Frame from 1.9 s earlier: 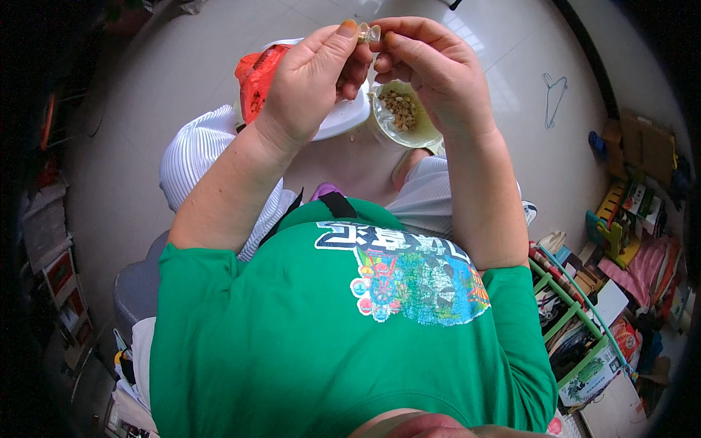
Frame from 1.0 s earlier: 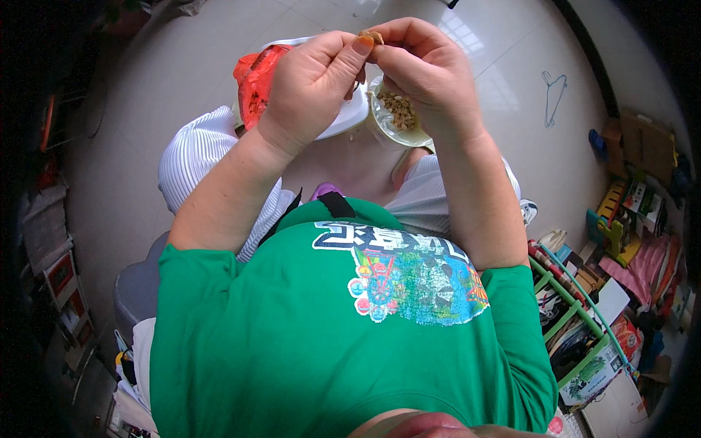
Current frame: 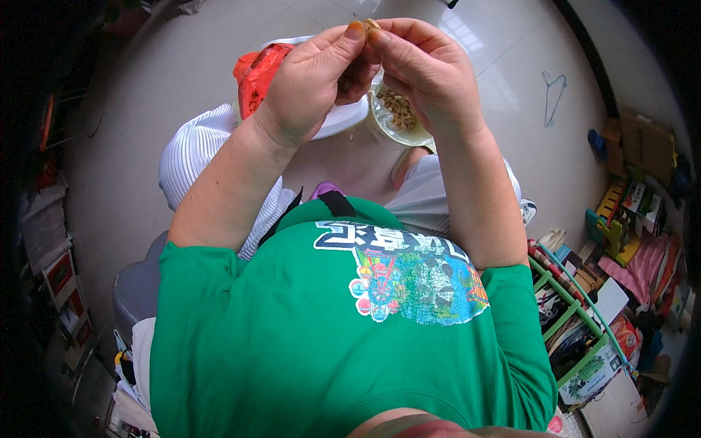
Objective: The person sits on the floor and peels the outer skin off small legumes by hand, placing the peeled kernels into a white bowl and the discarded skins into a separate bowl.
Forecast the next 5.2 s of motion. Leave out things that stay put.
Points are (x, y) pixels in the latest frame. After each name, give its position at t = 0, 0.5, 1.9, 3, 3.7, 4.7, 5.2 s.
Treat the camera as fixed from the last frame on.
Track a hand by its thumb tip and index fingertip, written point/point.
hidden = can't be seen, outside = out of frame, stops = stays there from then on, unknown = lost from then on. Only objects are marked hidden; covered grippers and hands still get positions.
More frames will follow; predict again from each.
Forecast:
peanut kernel: hidden hidden (377, 51) (364, 42) (359, 37) (359, 40) (365, 41)
left hand: (351, 26)/(380, 56) (350, 30)/(380, 63) (373, 61)/(382, 45) (354, 54)/(367, 36) (354, 52)/(359, 36) (345, 50)/(353, 34) (354, 51)/(363, 34)
right hand: (387, 34)/(371, 31) (390, 38)/(374, 33) (395, 56)/(389, 46) (378, 39)/(368, 40) (378, 39)/(364, 42) (385, 39)/(368, 44) (382, 42)/(371, 45)

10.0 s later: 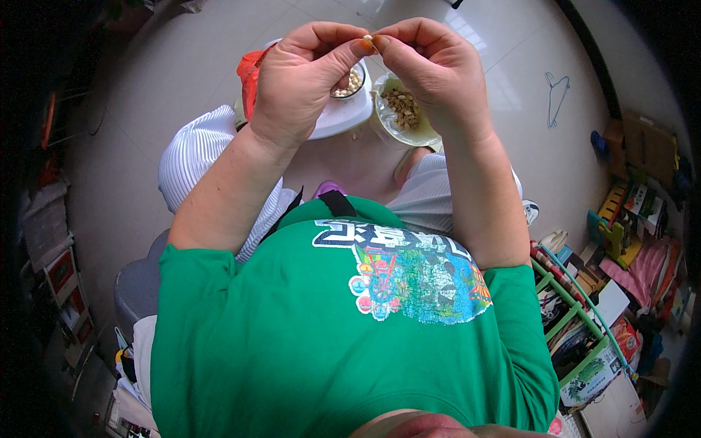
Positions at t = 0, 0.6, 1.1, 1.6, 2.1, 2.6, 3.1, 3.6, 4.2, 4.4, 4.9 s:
left hand: (359, 48)/(366, 37) (355, 46)/(371, 35) (356, 43)/(368, 37) (345, 61)/(345, 52) (385, 59)/(393, 41) (366, 36)/(371, 25) (368, 48)/(371, 37) (361, 38)/(373, 35) (357, 39)/(367, 40) (353, 39)/(365, 42) (350, 37)/(371, 45)
right hand: (382, 46)/(376, 40) (384, 46)/(378, 42) (393, 46)/(392, 43) (445, 61)/(448, 63) (449, 7)/(386, 18) (413, 21)/(381, 26) (397, 41)/(378, 43) (390, 43)/(375, 44) (375, 47)/(376, 43) (375, 46)/(376, 42) (378, 41)/(373, 31)

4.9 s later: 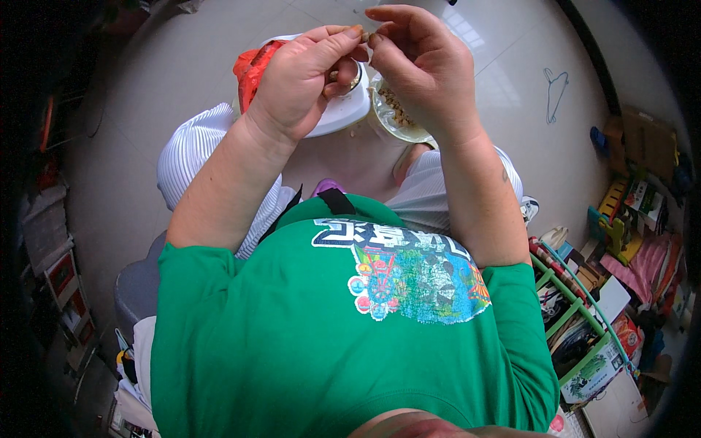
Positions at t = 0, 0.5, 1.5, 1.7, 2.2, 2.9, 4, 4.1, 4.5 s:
peanut kernel: hidden (339, 77) (324, 56) hidden hidden hidden (390, 30) stops
left hand: (345, 33)/(366, 40) (341, 29)/(365, 35) (311, 12)/(337, 18) (340, 28)/(350, 34) (323, 79)/(325, 78) (336, 59)/(333, 57) (372, 25)/(391, 32) stops
right hand: (373, 36)/(369, 26) (374, 36)/(371, 26) (372, 29)/(371, 31) (371, 38)/(372, 38) (391, 47)/(397, 46) (398, 42)/(404, 42) (405, 37)/(398, 25) stops

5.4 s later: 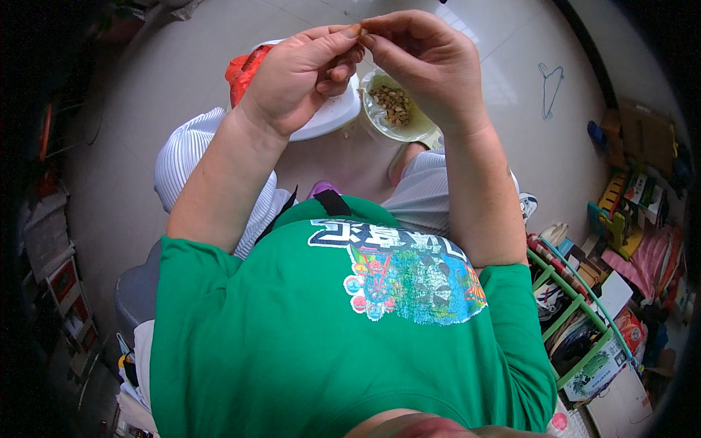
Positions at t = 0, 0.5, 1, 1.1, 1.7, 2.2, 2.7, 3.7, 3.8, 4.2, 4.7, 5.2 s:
peanut kernel: (361, 32) (366, 36) (369, 31) (367, 31) (369, 36) (367, 35) (367, 38) (372, 35) (372, 34) (374, 42) (369, 31) (373, 33)
left hand: (343, 30)/(364, 43) (348, 37)/(370, 39) (347, 32)/(369, 39) (346, 31)/(368, 38) (347, 34)/(372, 39) (348, 34)/(368, 38) (350, 32)/(368, 45) (357, 41)/(367, 38) (358, 40)/(369, 37) (359, 51)/(363, 38) (353, 36)/(369, 35) (352, 38)/(370, 37)
right hand: (373, 38)/(369, 27) (381, 38)/(378, 36) (384, 34)/(376, 29) (384, 33)/(377, 29) (384, 35)/(380, 29) (379, 37)/(378, 31) (383, 43)/(374, 32) (386, 37)/(377, 32) (387, 36)/(378, 33) (386, 39)/(380, 41) (385, 34)/(377, 26) (393, 32)/(378, 30)

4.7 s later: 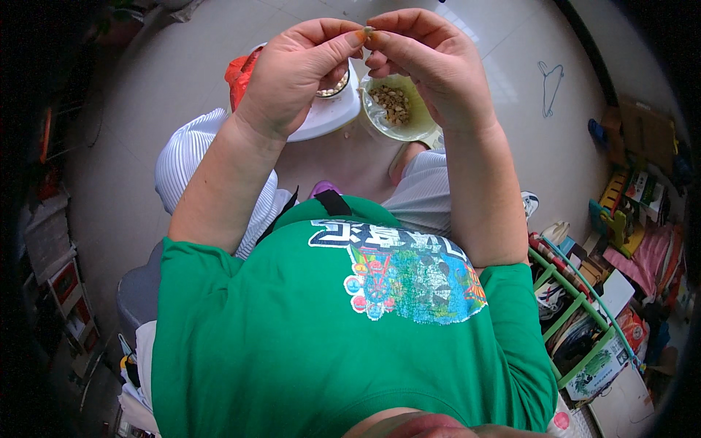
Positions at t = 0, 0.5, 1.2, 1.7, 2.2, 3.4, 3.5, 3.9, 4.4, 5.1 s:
peanut kernel: (368, 31) (372, 33) (368, 31) (368, 36) (374, 44) (380, 43) (379, 39) (379, 44) hidden hidden
left hand: (352, 36)/(368, 36) (351, 38)/(369, 38) (350, 35)/(374, 35) (355, 36)/(365, 43) (354, 40)/(375, 46) (359, 45)/(378, 44) (358, 43)/(376, 42) (362, 45)/(377, 45) (344, 30)/(355, 34) (297, 32)/(322, 30)
right hand: (385, 34)/(376, 26) (392, 32)/(377, 30) (386, 34)/(371, 22) (380, 37)/(384, 34) (384, 33)/(384, 35) (394, 39)/(383, 36) (393, 38)/(384, 34) (391, 39)/(384, 40) (385, 23)/(385, 22) (345, 56)/(348, 56)

